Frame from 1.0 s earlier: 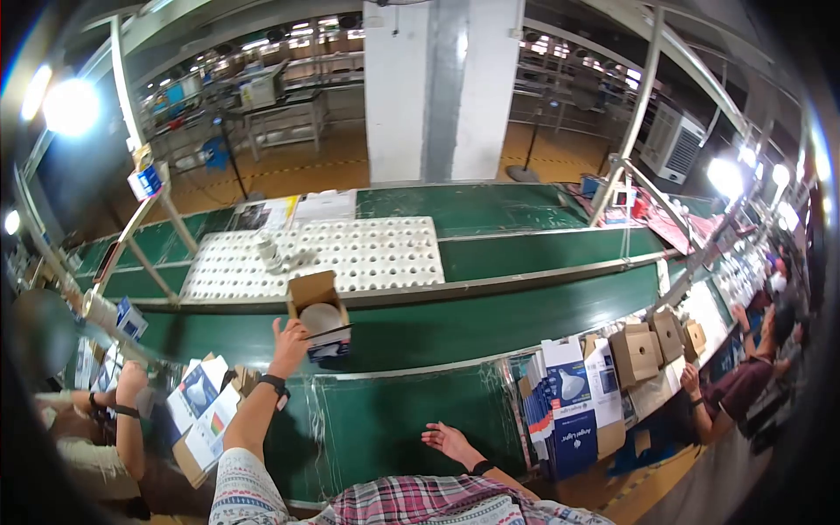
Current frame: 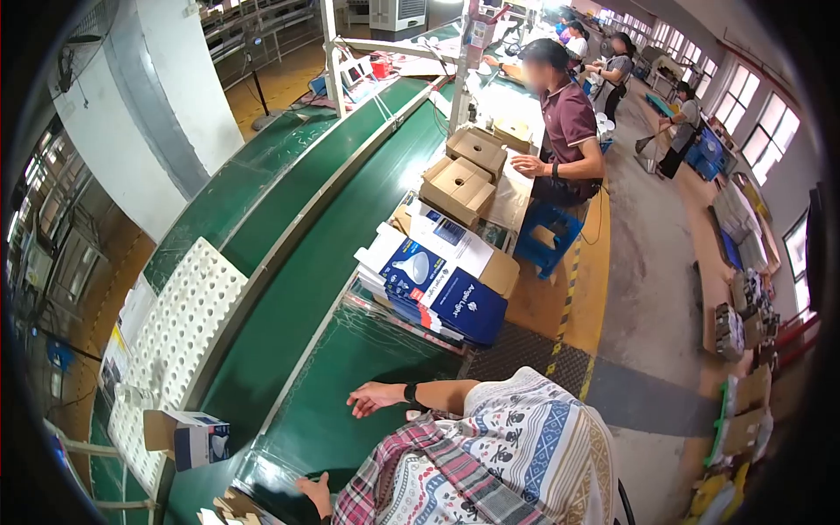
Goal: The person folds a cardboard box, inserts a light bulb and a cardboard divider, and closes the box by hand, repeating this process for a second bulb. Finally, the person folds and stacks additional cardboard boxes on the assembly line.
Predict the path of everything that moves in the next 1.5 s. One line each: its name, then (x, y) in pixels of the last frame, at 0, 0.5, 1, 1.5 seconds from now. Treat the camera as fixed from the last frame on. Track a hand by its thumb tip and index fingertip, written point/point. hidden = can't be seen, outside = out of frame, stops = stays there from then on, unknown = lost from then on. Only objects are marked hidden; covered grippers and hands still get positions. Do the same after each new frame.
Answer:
left hand: (324, 475)/(302, 478) (340, 475)/(310, 475) (353, 467)/(327, 470) (359, 459)/(335, 465)
right hand: (352, 395)/(350, 405) (366, 397)/(368, 404) (374, 389)/(379, 398) (372, 376)/(382, 391)

